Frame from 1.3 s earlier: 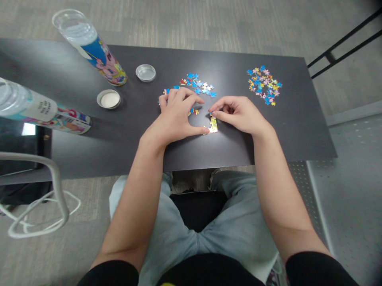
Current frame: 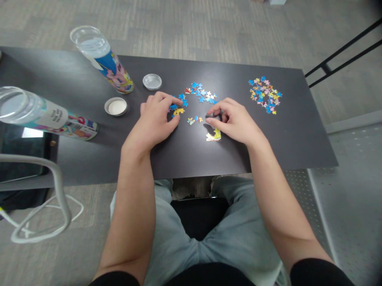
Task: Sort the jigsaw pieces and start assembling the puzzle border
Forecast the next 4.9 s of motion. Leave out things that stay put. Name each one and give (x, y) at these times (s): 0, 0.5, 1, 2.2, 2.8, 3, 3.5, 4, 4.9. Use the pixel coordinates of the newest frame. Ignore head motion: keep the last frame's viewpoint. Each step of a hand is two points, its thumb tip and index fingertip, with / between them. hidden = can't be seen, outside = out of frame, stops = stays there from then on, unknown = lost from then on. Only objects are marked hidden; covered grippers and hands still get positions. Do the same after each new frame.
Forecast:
blue and orange jigsaw piece: (199, 119) (203, 113) stops
pink jigsaw piece: hidden hidden hidden (219, 98) (225, 102) (224, 104) (223, 113) stops
blue and lilac jigsaw piece: hidden hidden hidden hidden (168, 111) (170, 111) (172, 118) (171, 119) (203, 137)
left hand: (177, 118)/(182, 108) (172, 116)/(174, 106) (180, 118)/(184, 108) (189, 120)/(185, 100) (182, 123)/(177, 98) (165, 110)/(167, 101) (171, 116)/(164, 119) (171, 124)/(169, 119) (203, 143)/(200, 137)
right hand: (204, 122)/(208, 118) (205, 116)/(205, 114) (209, 118)/(208, 110) (209, 106)/(209, 90) (219, 105)/(215, 100) (221, 108)/(219, 104) (220, 118)/(218, 114) (222, 118)/(219, 112) (219, 119)/(223, 112)

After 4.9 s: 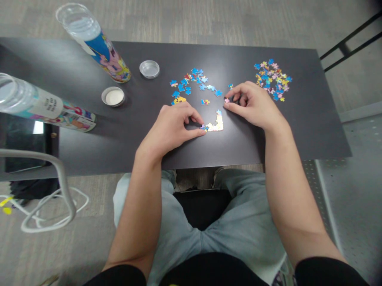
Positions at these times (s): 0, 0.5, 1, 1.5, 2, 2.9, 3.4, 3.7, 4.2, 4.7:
pink jigsaw piece: (227, 100) (227, 100) (227, 102) (222, 106) (201, 126) stops
left hand: (204, 134)/(201, 128) (207, 126)/(202, 124) (205, 117)/(201, 118) (203, 114)/(199, 113) (191, 112)/(188, 112) (203, 128)/(197, 121) (203, 126)/(196, 117) (197, 117)/(194, 113) (198, 126)/(189, 112) (184, 112)/(180, 104)
right hand: (220, 109)/(225, 101) (219, 108)/(229, 100) (220, 111)/(230, 103) (216, 109)/(224, 104) (196, 131)/(204, 125) (206, 130)/(213, 116) (208, 129)/(213, 117) (212, 117)/(217, 110) (232, 95)/(228, 84) (232, 98)/(234, 91)

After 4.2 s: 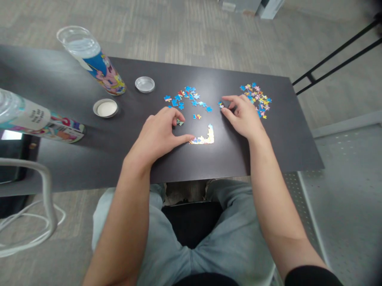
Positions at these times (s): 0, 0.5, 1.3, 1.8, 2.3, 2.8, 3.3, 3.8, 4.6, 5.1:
small blue and white jigsaw piece: (221, 105) (224, 108) (220, 114) stops
blue jigsaw piece with pink tip: (168, 98) (168, 98) (167, 99) (160, 105) (163, 107) (161, 108) stops
red and white jigsaw piece: (181, 93) (181, 93) (181, 93) (181, 93) (181, 93) (181, 93) (182, 97) (182, 103) (182, 109) (174, 113)
left hand: (191, 139)/(182, 125) (178, 126)/(174, 118) (164, 110)/(168, 96) (161, 110)/(163, 108) (158, 110)/(164, 105) (158, 108)/(162, 105) (160, 110)/(161, 105) (159, 110)/(163, 105) (161, 111)/(163, 105) (174, 113)/(175, 115)
right hand: (223, 111)/(219, 102) (222, 113)/(224, 108) (219, 114)/(222, 113) (219, 116)/(222, 114) (217, 117)/(222, 115) (212, 107)/(215, 110) (185, 100)/(181, 98) (186, 107)/(185, 104) (186, 114)/(187, 108) (172, 122)/(179, 108)

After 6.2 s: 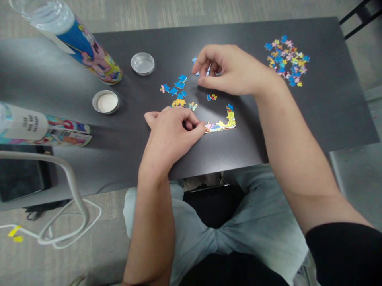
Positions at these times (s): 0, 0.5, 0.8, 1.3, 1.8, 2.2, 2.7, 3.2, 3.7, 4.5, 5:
blue jigsaw piece with red tip: hidden hidden (200, 75) (200, 75) (199, 72) (199, 81) (196, 81) (197, 85) (198, 86) (198, 92) (198, 90)
left hand: (201, 125)/(198, 133) (205, 126)/(196, 130) (204, 128)/(195, 131) (187, 109)/(186, 112) (181, 93)/(178, 98) (184, 92)/(176, 96) (184, 94)/(175, 99) (185, 92)/(173, 99) (176, 97)/(174, 99) (182, 99)/(176, 100) (183, 104)/(183, 100)
right hand: (197, 85)/(195, 80) (197, 86)/(195, 79) (208, 59)/(208, 52) (214, 67)/(214, 63) (202, 80)/(200, 75) (199, 85)/(197, 79) (197, 88)/(194, 81) (198, 88)/(199, 87) (200, 90)/(200, 86) (198, 97)/(200, 90) (197, 97)/(198, 89)

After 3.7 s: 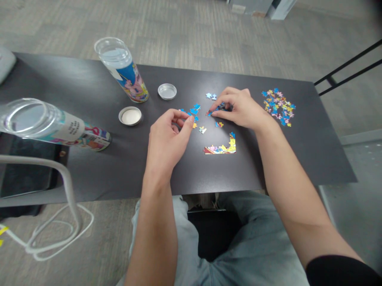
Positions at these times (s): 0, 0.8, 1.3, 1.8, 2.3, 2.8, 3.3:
blue jigsaw piece with red tip: (209, 114) (209, 118) (209, 117) (208, 115) (206, 120) (205, 141) (203, 152)
left hand: (192, 121)/(190, 122) (196, 123)/(192, 122) (196, 126)/(196, 123) (197, 125)/(196, 123) (210, 126)/(203, 130) (194, 121)/(192, 128) (197, 128)/(191, 130)
right hand: (210, 116)/(211, 114) (209, 122)/(211, 117) (208, 122)/(208, 116) (205, 124)/(208, 115) (202, 127)/(209, 116) (201, 143)/(202, 131) (202, 154)/(204, 146)

